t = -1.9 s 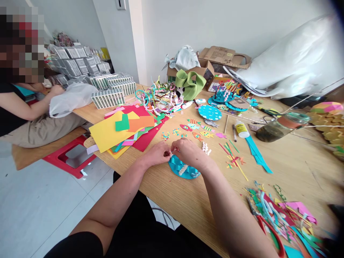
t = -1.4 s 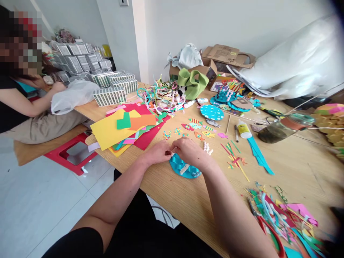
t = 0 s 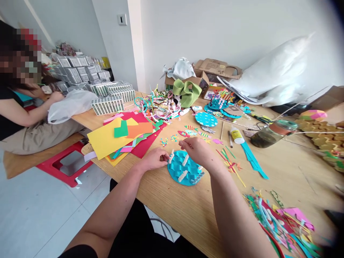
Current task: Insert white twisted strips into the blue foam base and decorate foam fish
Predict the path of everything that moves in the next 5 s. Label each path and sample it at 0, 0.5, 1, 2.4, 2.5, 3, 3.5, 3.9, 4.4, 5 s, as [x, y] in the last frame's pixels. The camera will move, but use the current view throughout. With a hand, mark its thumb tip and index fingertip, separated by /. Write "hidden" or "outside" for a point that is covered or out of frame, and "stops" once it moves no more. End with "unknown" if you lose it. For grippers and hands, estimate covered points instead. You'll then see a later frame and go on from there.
left hand: [167, 163]/[170, 161] [169, 163]/[171, 161] [170, 162]/[170, 163] [170, 162]/[169, 164] [170, 162]/[169, 164] [170, 161]/[170, 161] [163, 154]/[167, 155] [159, 152]/[165, 152] [164, 155]/[173, 151] [169, 156]/[175, 148]
right hand: [181, 142]/[182, 150] [211, 126]/[205, 133] [215, 126]/[208, 131] [213, 126]/[206, 133] [212, 126]/[206, 133] [221, 125]/[213, 133] [210, 153]/[213, 157] [211, 163]/[210, 163] [213, 162]/[211, 163] [188, 157]/[187, 152]

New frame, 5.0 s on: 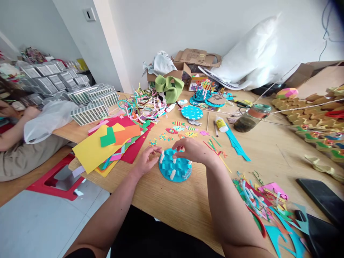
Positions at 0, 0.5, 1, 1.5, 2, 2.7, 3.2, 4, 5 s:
left hand: [158, 157]/[162, 149] [164, 158]/[163, 147] [166, 155]/[169, 154] [165, 165]/[172, 161] [165, 164]/[175, 164] [173, 163]/[173, 163] [175, 159]/[175, 160] stops
right hand: [174, 156]/[173, 151] [178, 156]/[175, 158] [177, 159]/[174, 156] [179, 155]/[176, 155] [181, 153]/[177, 155] stops

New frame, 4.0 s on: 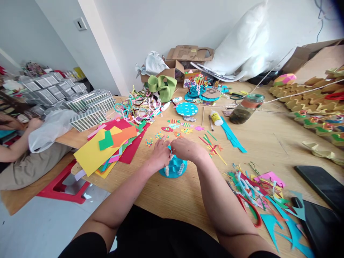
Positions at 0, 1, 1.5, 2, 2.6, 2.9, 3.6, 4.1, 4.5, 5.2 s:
left hand: [171, 156]/[171, 154] [169, 158]/[170, 156] [170, 156]/[173, 152] [170, 156]/[170, 157] [168, 159]/[169, 154] [162, 154]/[164, 144] [159, 155]/[160, 150] [157, 161]/[157, 159] stops
right hand: [175, 152]/[172, 150] [176, 151]/[172, 150] [176, 150]/[174, 152] [178, 148]/[176, 152] [180, 150]/[176, 149] [181, 145]/[177, 144] [172, 142]/[171, 143] [161, 151]/[157, 147] [159, 154]/[157, 154] [157, 152]/[156, 152]

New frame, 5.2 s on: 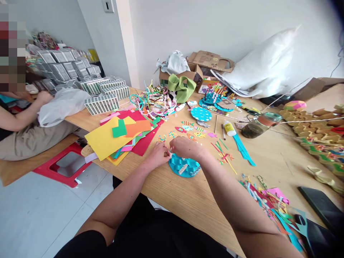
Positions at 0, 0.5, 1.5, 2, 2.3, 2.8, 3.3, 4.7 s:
white twisted strip: hidden hidden hidden hidden [203, 152] [203, 152] [204, 150] [194, 138]
left hand: [169, 155]/[169, 157] [169, 156]/[169, 157] [170, 156]/[170, 154] [170, 157]/[169, 157] [169, 158]/[169, 156] [165, 154]/[168, 153] [161, 150]/[167, 150] [196, 133]/[195, 133]
right hand: [174, 150]/[172, 150] [173, 152]/[172, 153] [170, 150]/[169, 150] [179, 151]/[176, 146] [191, 140]/[189, 137] [214, 138]/[212, 140] [208, 153]/[206, 155] [191, 147]/[193, 149]

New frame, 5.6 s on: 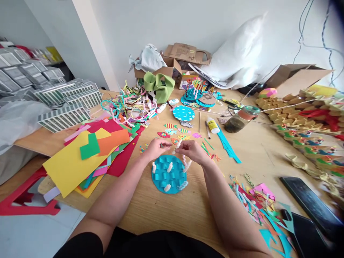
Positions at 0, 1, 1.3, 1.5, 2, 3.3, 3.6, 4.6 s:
left hand: [171, 148]/[172, 145] [172, 153]/[174, 153] [172, 154]/[175, 154] [172, 154]/[174, 154] [172, 154]/[174, 154] [174, 157]/[175, 155] stops

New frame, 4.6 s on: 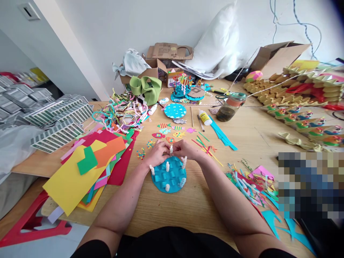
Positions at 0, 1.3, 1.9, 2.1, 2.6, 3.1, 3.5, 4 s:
right hand: [174, 155]/[175, 156] [174, 155]/[175, 156] [174, 156]/[174, 156] [174, 156]/[174, 156] [175, 153]/[174, 153] [173, 148]/[171, 147] [171, 148]/[169, 149] [171, 148]/[169, 150]

